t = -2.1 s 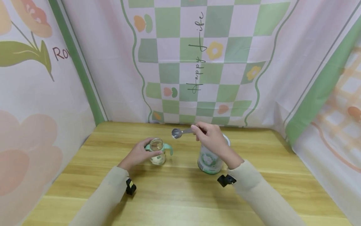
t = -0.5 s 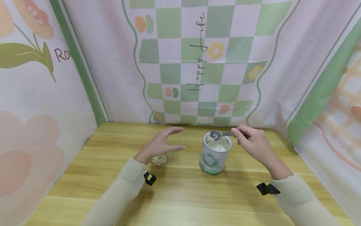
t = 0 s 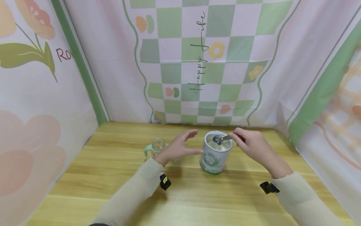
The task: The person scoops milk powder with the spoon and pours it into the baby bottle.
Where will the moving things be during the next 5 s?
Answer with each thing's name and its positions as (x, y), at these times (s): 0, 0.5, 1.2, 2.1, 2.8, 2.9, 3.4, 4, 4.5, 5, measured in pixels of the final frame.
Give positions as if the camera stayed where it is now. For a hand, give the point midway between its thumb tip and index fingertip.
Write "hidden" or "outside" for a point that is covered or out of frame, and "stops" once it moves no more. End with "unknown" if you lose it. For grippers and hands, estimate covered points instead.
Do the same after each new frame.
metal measuring spoon: (223, 139) (224, 141) (224, 142) (221, 146) (221, 144) (221, 143) (220, 142) (221, 141) (221, 139) (222, 137)
left hand: (207, 141) (218, 143) (226, 144) stops
right hand: (239, 138) (237, 140) (237, 142) (231, 144) (234, 140) (235, 140) (238, 139) (239, 139) (241, 136) (243, 135)

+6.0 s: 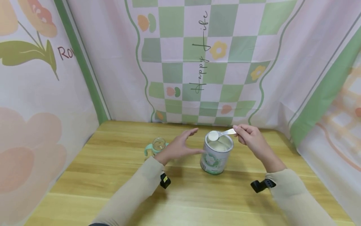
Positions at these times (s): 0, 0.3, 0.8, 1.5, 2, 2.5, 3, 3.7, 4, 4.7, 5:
metal measuring spoon: (221, 134) (216, 133) (203, 132) (185, 132) (175, 132) (168, 134) (165, 137) (164, 140) stops
left hand: (208, 139) (201, 135) (188, 132) (171, 139) (169, 143) stops
right hand: (242, 132) (237, 131) (224, 130) (205, 130) (193, 130) (185, 132) (180, 135) (177, 140) (177, 144) (177, 147) (176, 148)

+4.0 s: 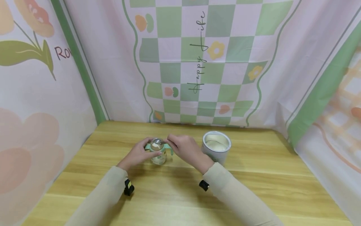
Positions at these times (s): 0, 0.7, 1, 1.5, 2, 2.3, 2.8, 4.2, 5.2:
metal measuring spoon: (162, 142) (161, 143) (161, 143) (161, 143) (161, 143) (161, 142) (163, 139) (182, 135) (207, 133)
right hand: (175, 144) (175, 147) (174, 148) (176, 148) (176, 148) (176, 148) (178, 144) (200, 134) (226, 131)

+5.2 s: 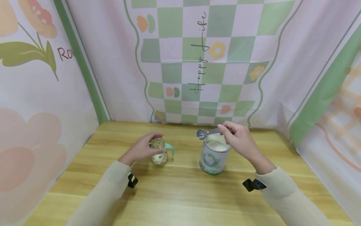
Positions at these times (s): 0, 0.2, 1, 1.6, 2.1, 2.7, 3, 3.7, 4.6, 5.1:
metal measuring spoon: (208, 133) (211, 133) (221, 137) (221, 142) (218, 142) (216, 143) (216, 143) (213, 145) (215, 144) (218, 142)
left hand: (172, 142) (176, 141) (200, 141) (212, 146) (222, 146) (226, 146) stops
right hand: (227, 131) (231, 131) (238, 135) (235, 140) (232, 141) (230, 142) (228, 143) (222, 146) (231, 141) (234, 140)

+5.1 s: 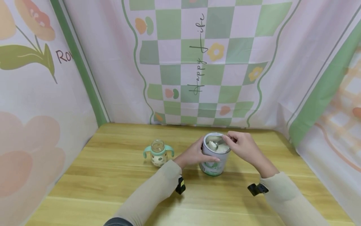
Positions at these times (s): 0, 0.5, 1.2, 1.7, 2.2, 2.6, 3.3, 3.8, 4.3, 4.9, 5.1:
metal measuring spoon: (217, 143) (217, 144) (219, 141) (222, 145) (222, 144) (223, 141) (219, 136) (210, 135) (202, 136) (189, 137) (184, 136)
left hand: (224, 147) (225, 147) (224, 147) (224, 147) (223, 147) (223, 146) (210, 140) (198, 140) (176, 136) (170, 147) (170, 147)
right hand: (233, 141) (233, 141) (238, 138) (242, 141) (243, 141) (243, 138) (241, 135) (232, 133) (221, 133) (208, 133) (203, 132)

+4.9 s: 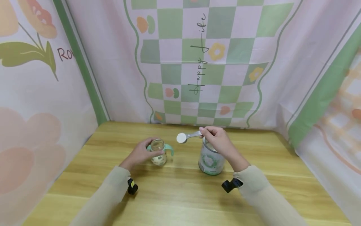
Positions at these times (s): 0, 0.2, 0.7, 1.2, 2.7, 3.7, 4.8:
metal measuring spoon: (188, 136) (184, 135) (173, 134) (167, 136) (161, 144) (161, 144) (164, 141)
right hand: (207, 133) (203, 132) (191, 131) (182, 134) (173, 146) (173, 150) (177, 144)

